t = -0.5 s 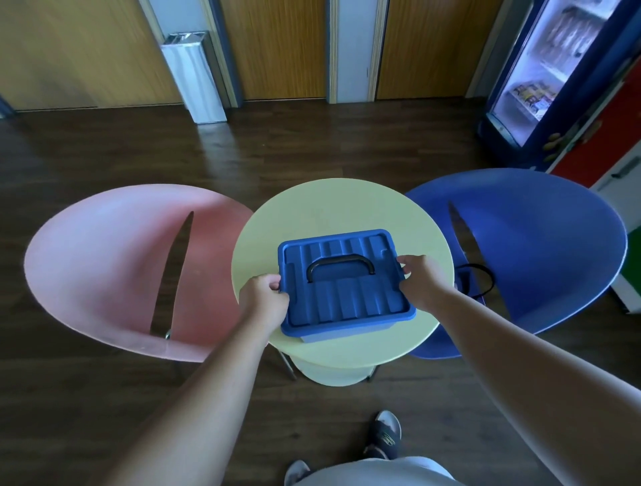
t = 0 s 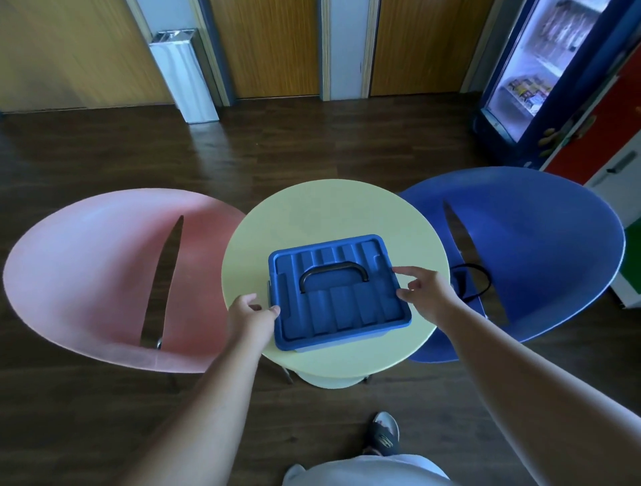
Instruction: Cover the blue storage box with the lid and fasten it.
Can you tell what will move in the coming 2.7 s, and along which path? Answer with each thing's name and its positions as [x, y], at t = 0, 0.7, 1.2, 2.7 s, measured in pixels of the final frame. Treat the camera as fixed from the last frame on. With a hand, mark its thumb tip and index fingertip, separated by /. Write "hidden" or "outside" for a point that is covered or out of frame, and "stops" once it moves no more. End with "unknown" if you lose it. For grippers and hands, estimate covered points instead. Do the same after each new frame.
blue storage box lid with black handle: [338, 291] [338, 290] [339, 290] [337, 258]
left hand: [276, 307]/[257, 293] [276, 306]/[267, 289] [272, 296]/[270, 291] [315, 264]/[287, 242]
right hand: [402, 290]/[395, 269] [405, 292]/[399, 276] [405, 279]/[393, 279] [371, 257]/[374, 238]

